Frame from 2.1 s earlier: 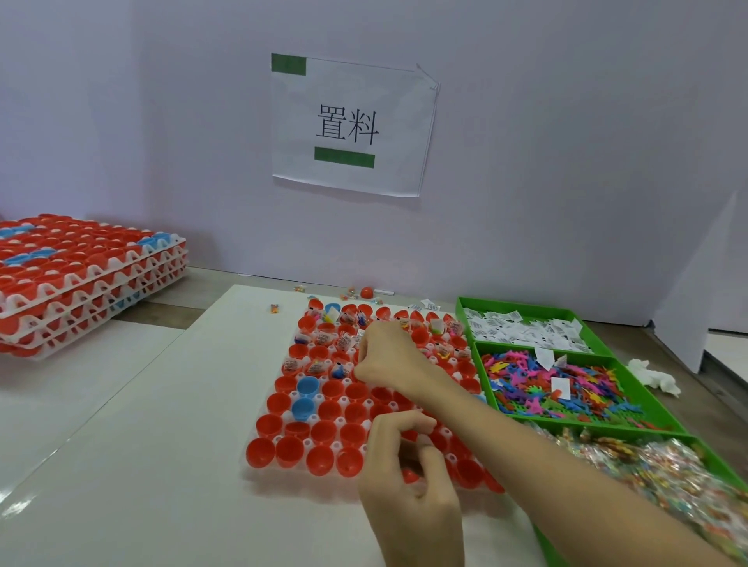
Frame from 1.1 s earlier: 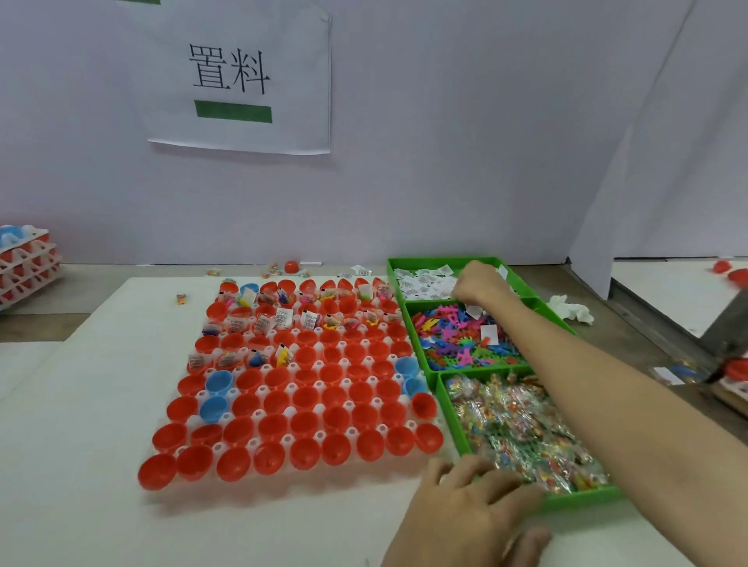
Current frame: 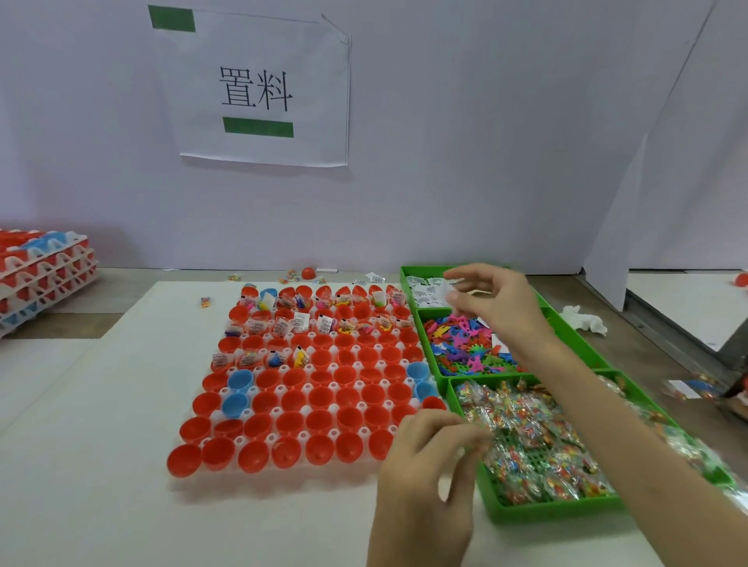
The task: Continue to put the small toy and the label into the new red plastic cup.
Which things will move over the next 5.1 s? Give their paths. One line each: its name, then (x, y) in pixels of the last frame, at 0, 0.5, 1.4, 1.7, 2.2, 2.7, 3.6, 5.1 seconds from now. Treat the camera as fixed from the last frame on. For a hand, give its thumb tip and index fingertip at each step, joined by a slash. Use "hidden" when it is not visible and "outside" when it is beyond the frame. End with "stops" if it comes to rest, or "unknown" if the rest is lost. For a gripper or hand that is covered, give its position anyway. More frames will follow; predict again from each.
small white printed label: (444, 289) (413, 358) (399, 400) (410, 405) (415, 410) (413, 413) (398, 408) (397, 407)
small clear candy packet: (485, 442) (424, 412) hidden hidden hidden hidden hidden hidden
left hand: (470, 445)/(480, 429) (430, 411)/(422, 402) (390, 403)/(392, 380) (396, 406)/(401, 384) (397, 406)/(407, 389) (397, 407)/(405, 393) (385, 398)/(386, 382) (385, 407)/(384, 386)
right hand: (447, 292)/(445, 276) (421, 358)/(415, 352) (400, 380)/(384, 340) (475, 344)/(460, 342) (463, 359)/(447, 361) (475, 331)/(469, 329) (405, 374)/(395, 357) (464, 340)/(460, 333)

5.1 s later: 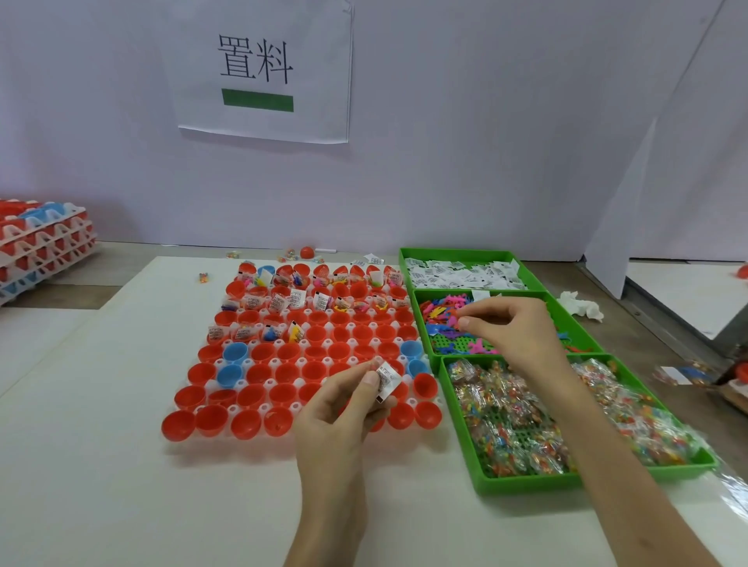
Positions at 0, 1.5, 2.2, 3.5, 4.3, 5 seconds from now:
small white printed label: (387, 379) (391, 371) (399, 366) (338, 364) (300, 331) (302, 330)
left hand: (374, 378)/(375, 359) (373, 370)/(391, 359) (408, 379)/(398, 338) (357, 369)/(352, 345) (296, 382)/(307, 356) (303, 383)/(323, 371)
right hand: (458, 319)/(454, 312) (396, 382)/(396, 357) (408, 366)/(404, 352) (361, 364)/(355, 355) (313, 321)/(304, 322) (304, 327)/(304, 319)

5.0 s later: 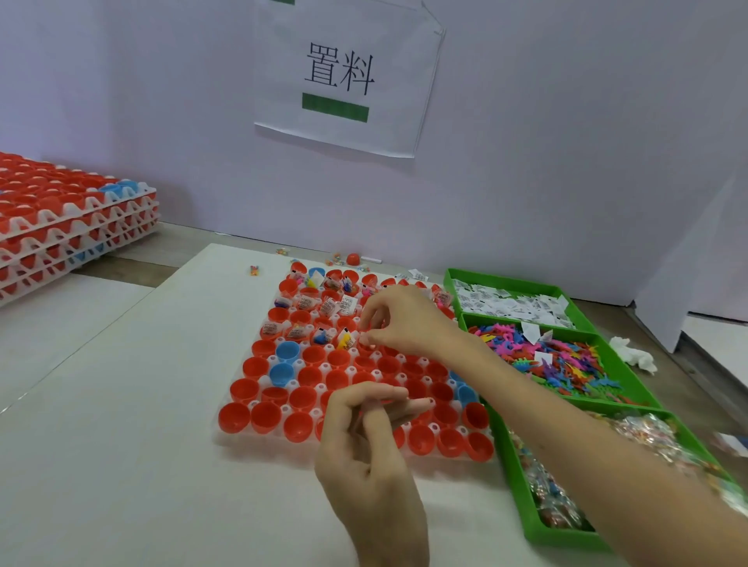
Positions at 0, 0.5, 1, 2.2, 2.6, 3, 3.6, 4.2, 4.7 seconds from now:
small white printed label: hidden hidden hidden (537, 334) (504, 378) (475, 388) (457, 393) (456, 400) (462, 404)
small clear candy packet: hidden hidden hidden (511, 384) (488, 374) (455, 400) (442, 396) (441, 390) (447, 393)
left hand: (369, 396)/(398, 389) (608, 565)/outside (603, 548)/outside (534, 450)/(519, 394) (500, 419)/(503, 378) (486, 414)/(457, 381) (454, 405)/(463, 392) (444, 407)/(453, 386) (446, 406)/(465, 383)
right hand: (357, 335)/(357, 328) (468, 282)/(460, 288) (492, 310)/(489, 307) (531, 342)/(525, 337) (493, 371)/(486, 370) (458, 384)/(459, 369) (450, 394)/(457, 384) (539, 343)/(537, 334) (540, 378)/(541, 378)

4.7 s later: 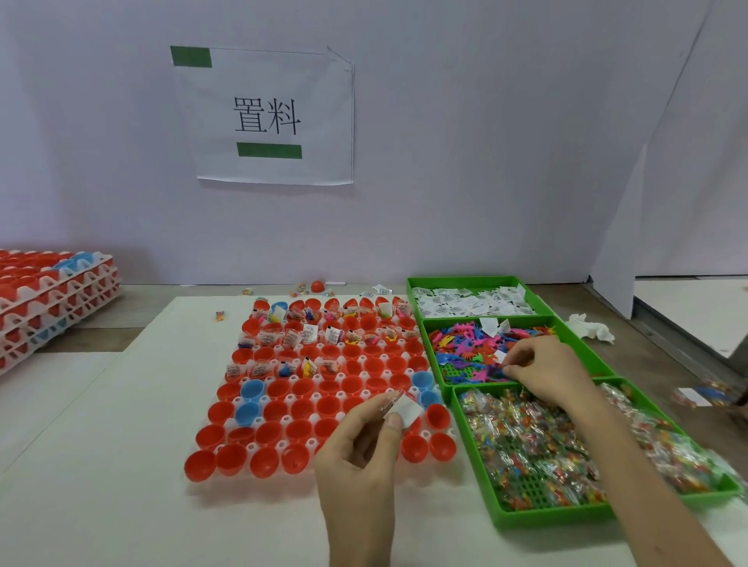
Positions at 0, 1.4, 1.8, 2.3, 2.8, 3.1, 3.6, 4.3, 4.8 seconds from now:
small white printed label: (404, 410) (400, 411) (401, 412) (403, 408) (406, 407) (405, 405) (393, 395) (353, 360) (354, 365)
left hand: (396, 415)/(399, 391) (392, 413)/(395, 390) (394, 415)/(396, 397) (403, 412)/(406, 391) (404, 415)/(412, 395) (398, 412)/(410, 388) (379, 412)/(382, 388) (353, 422)/(370, 416) (349, 423)/(365, 416)
right hand: (501, 369)/(500, 368) (504, 352)/(501, 329) (480, 337)/(478, 322) (413, 411)/(408, 389) (408, 414)/(397, 386) (407, 404)/(401, 387) (397, 397)/(393, 386) (350, 354)/(342, 352) (350, 356)/(343, 358)

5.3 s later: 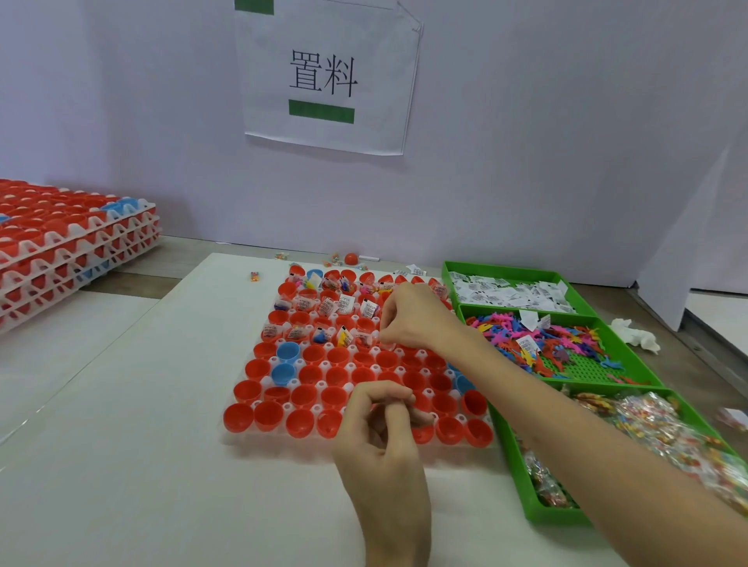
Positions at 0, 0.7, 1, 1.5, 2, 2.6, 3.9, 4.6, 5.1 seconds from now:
left hand: (392, 397)/(418, 393) (391, 398)/(417, 392) (391, 399)/(417, 393) (392, 399)/(418, 391) (392, 399)/(418, 393) (392, 399)/(419, 393) (502, 441)/(527, 440) (583, 525)/(560, 520) (580, 543)/(561, 535)
right hand: (383, 333)/(378, 331) (378, 339)/(377, 333) (379, 331)/(380, 327) (386, 338)/(382, 333) (388, 338)/(384, 340) (382, 340)/(380, 342) (462, 274)/(456, 275) (528, 306)/(535, 307) (535, 276)/(536, 277)

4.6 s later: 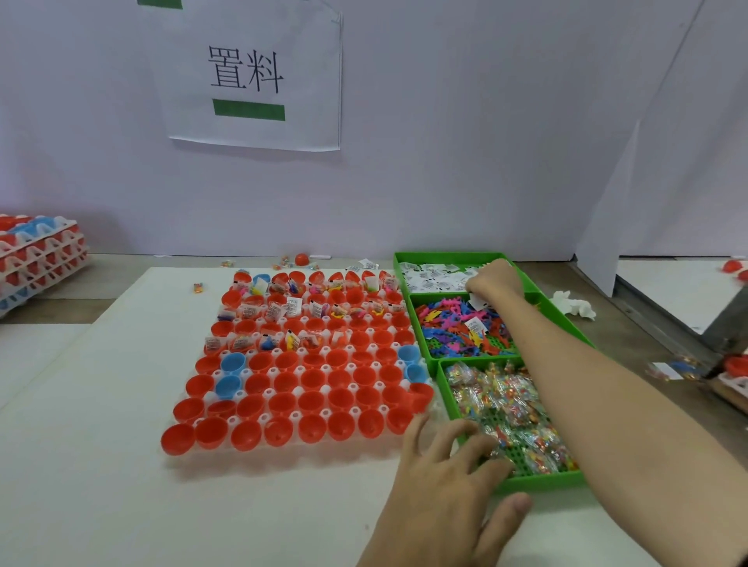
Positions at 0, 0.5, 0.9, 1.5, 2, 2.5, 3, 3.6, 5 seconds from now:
small white printed label: hidden (467, 264) (445, 293) (473, 301) (475, 268) (459, 278) (395, 353) (390, 380) (386, 385)
left hand: (522, 492)/(507, 489) (522, 509)/(509, 504) (516, 497)/(512, 498) (515, 502)/(513, 495) (522, 482)/(540, 483) (466, 422)/(475, 377) (406, 400)/(383, 340) (393, 392)/(391, 367) (388, 392)/(387, 369)
right hand: (475, 289)/(481, 289) (476, 259)/(477, 260) (460, 294)/(463, 292) (487, 305)/(492, 299) (469, 265)/(477, 258) (460, 279)/(463, 268) (388, 346)/(395, 344) (391, 343)/(392, 343) (483, 325)/(460, 320)

